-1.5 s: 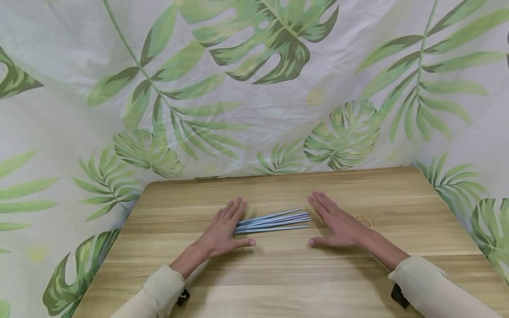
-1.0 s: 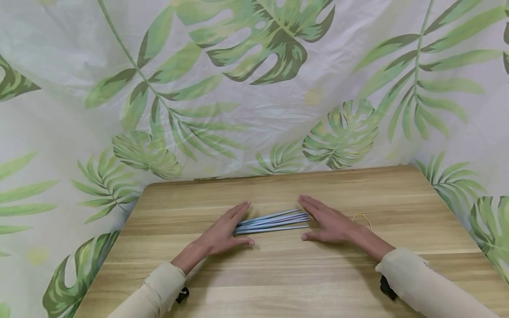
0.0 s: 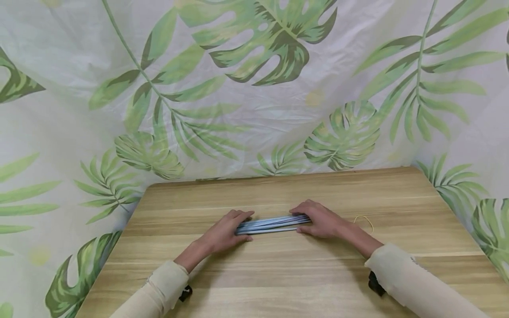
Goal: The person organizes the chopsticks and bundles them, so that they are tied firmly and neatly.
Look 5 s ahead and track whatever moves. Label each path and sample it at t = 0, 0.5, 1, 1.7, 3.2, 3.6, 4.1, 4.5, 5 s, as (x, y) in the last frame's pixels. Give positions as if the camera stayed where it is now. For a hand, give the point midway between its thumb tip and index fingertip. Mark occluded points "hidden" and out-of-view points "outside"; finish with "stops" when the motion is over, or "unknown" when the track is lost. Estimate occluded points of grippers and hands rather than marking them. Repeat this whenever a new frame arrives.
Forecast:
bundle of light blue chopsticks: (270, 225) (271, 228) (272, 232) (272, 234) (275, 234) (276, 233) (275, 228) (279, 227) (286, 225)
left hand: (244, 223) (245, 224) (246, 227) (247, 233) (249, 234) (249, 231) (248, 226) (250, 226) (259, 226)
right hand: (283, 219) (283, 223) (285, 228) (287, 233) (291, 237) (293, 238) (291, 231) (294, 229) (298, 226)

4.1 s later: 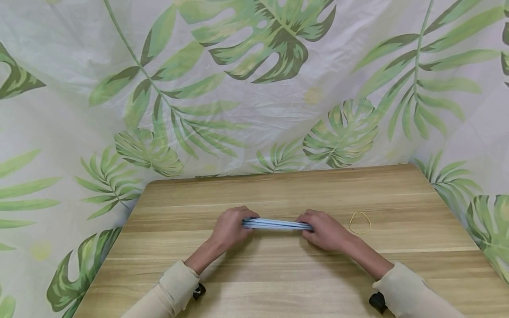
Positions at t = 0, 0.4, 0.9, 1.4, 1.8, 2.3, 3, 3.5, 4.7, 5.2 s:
bundle of light blue chopsticks: (274, 224) (278, 223) (285, 222) (290, 219) (293, 214) (294, 217) (294, 211) (293, 215) (290, 211) (288, 211)
left hand: (247, 222) (249, 222) (258, 222) (266, 221) (266, 212) (269, 217) (270, 209) (269, 217) (264, 215) (263, 215)
right hand: (289, 227) (293, 225) (297, 222) (299, 218) (301, 215) (301, 217) (302, 212) (298, 216) (298, 200) (305, 195)

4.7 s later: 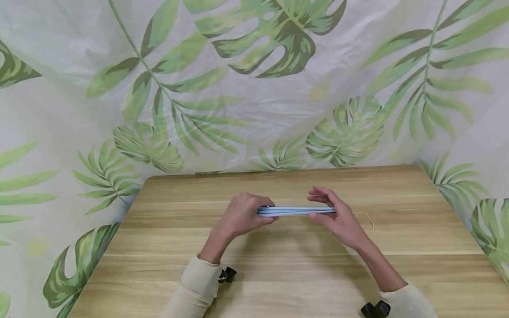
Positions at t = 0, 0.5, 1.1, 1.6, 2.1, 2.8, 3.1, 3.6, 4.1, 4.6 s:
right hand: (301, 200) (308, 195) (306, 198) (310, 196) (305, 201) (319, 201) (336, 206) (346, 213) stops

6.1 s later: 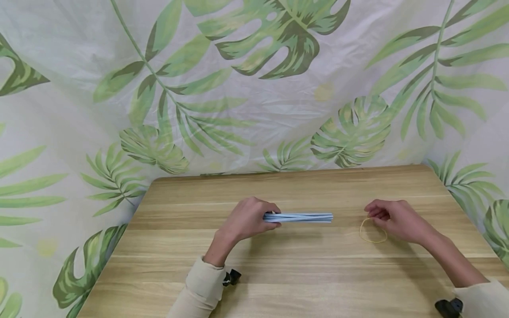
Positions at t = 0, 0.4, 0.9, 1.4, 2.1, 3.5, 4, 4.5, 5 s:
bundle of light blue chopsticks: (292, 217) (295, 219) (297, 220) (297, 220) (295, 217) (288, 205) (290, 206) (290, 207) (289, 201)
yellow rubber band: (373, 230) (358, 221) (347, 216) (339, 213) (331, 214) (323, 220) (320, 221) (317, 224) (320, 219)
right hand: (357, 215) (349, 211) (331, 203) (319, 201) (320, 204) (312, 218) (306, 231) (300, 227) (308, 216)

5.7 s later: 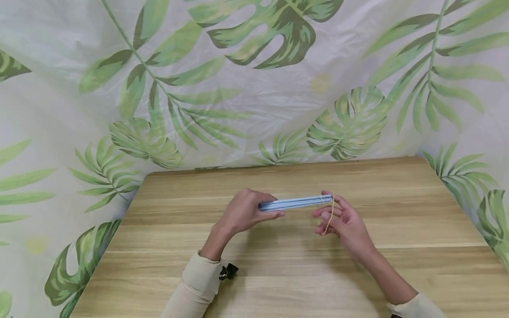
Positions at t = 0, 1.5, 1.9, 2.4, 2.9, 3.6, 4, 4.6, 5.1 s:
bundle of light blue chopsticks: (290, 204) (295, 209) (293, 206) (291, 203) (286, 200) (285, 199) (284, 195) (288, 200) (289, 203)
yellow rubber band: (328, 213) (324, 216) (324, 211) (320, 211) (316, 211) (313, 212) (318, 208) (321, 210) (327, 210)
right hand: (311, 201) (312, 210) (315, 209) (309, 216) (302, 223) (297, 218) (305, 208) (310, 204) (312, 202)

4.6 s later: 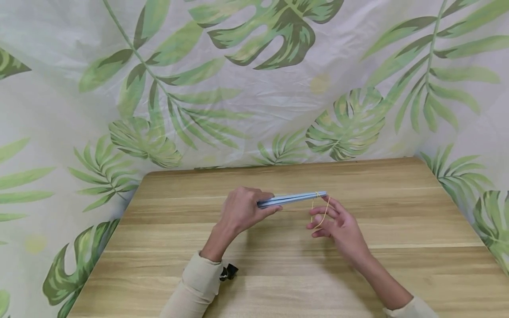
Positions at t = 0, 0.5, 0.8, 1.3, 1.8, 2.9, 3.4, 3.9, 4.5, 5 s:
bundle of light blue chopsticks: (287, 200) (288, 203) (290, 207) (293, 210) (294, 212) (295, 203) (293, 206) (290, 207) (291, 215) (290, 213)
yellow rubber band: (320, 210) (326, 210) (325, 209) (324, 211) (321, 212) (332, 205) (330, 208) (324, 208) (317, 216) (314, 214)
left hand: (268, 203) (269, 206) (270, 211) (272, 215) (265, 212) (264, 202) (262, 207) (257, 208) (259, 217) (257, 216)
right hand: (309, 204) (311, 202) (310, 206) (308, 210) (309, 213) (315, 202) (314, 204) (316, 206) (309, 216) (306, 215)

